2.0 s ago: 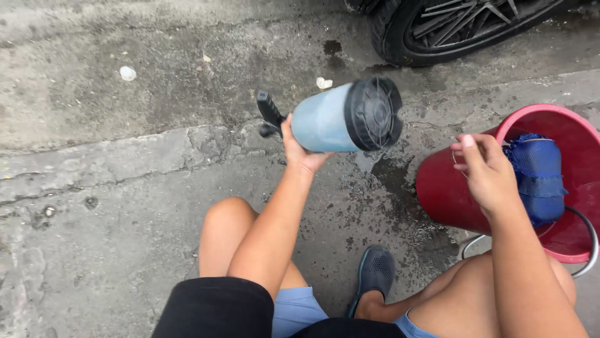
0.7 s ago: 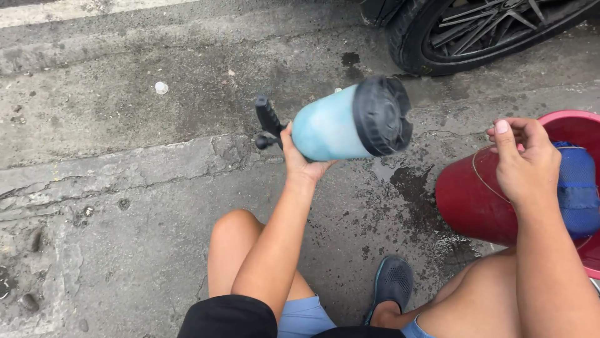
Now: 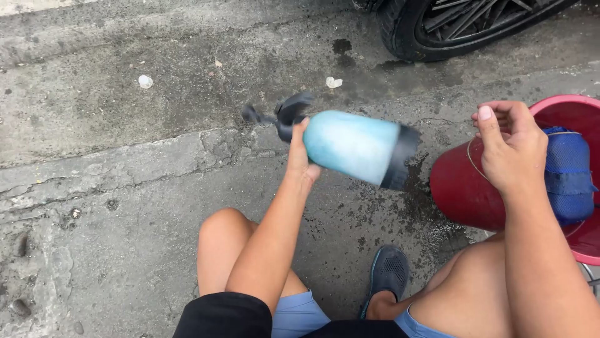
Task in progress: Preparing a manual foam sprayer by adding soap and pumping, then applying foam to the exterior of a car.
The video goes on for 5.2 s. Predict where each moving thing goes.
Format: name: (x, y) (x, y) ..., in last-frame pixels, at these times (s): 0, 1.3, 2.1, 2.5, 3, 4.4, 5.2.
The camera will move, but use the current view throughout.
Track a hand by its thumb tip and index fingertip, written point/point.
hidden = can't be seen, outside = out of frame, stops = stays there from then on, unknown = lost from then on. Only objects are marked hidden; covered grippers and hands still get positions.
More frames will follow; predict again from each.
foam pump sprayer bottle with black top: (342, 143) (357, 172) (357, 173) (358, 173) (356, 178) (352, 170) (347, 171)
left hand: (306, 120)/(317, 122) (368, 190)/(363, 156) (369, 193)/(362, 155) (368, 192)/(363, 156) (357, 200)/(362, 157) (355, 193)/(359, 149) (356, 195)/(358, 150)
right hand: (483, 109)/(483, 108) (370, 161)/(384, 166) (375, 162)/(386, 163) (410, 153)/(419, 153) (370, 169)/(379, 169) (378, 148)/(385, 155) (363, 161)/(369, 163)

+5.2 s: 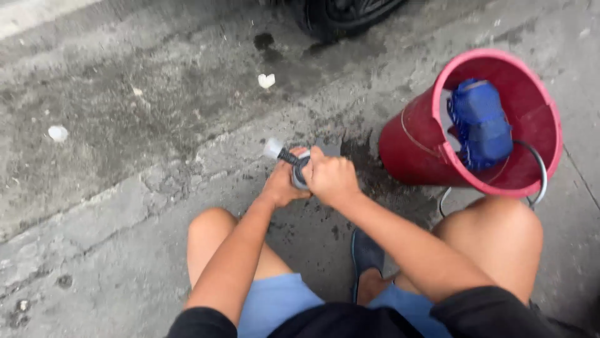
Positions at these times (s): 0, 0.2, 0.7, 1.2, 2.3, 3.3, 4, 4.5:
foam pump sprayer bottle with black top: (301, 173) (304, 170) (306, 172) (306, 170) (301, 176) (307, 176) (310, 174) (344, 185)
left hand: (316, 194)/(306, 150) (315, 194)/(307, 149) (313, 196)/(305, 153) (313, 193)/(304, 150) (265, 142)/(264, 142) (273, 151)/(275, 150) (274, 152)/(275, 150) (227, 175)/(221, 189)
right hand: (310, 165)/(317, 164) (322, 153)/(328, 155) (327, 148)/(339, 153) (325, 147)/(336, 151) (340, 155)/(350, 155) (348, 150)/(348, 161) (337, 158)/(332, 187) (367, 188)/(362, 209)

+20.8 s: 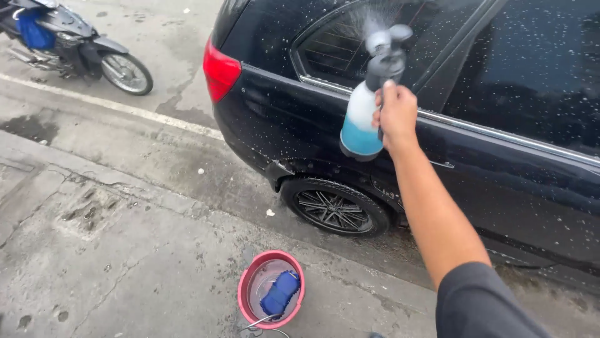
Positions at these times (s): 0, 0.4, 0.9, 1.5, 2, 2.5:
foam pump sprayer bottle with black top: (367, 108) (397, 119) (564, 137) (460, 204) (305, 315) outside
right hand: (390, 82)/(377, 93) (436, 88)/(419, 99) outside (492, 196)/(486, 198) (310, 306)/(318, 317) outside

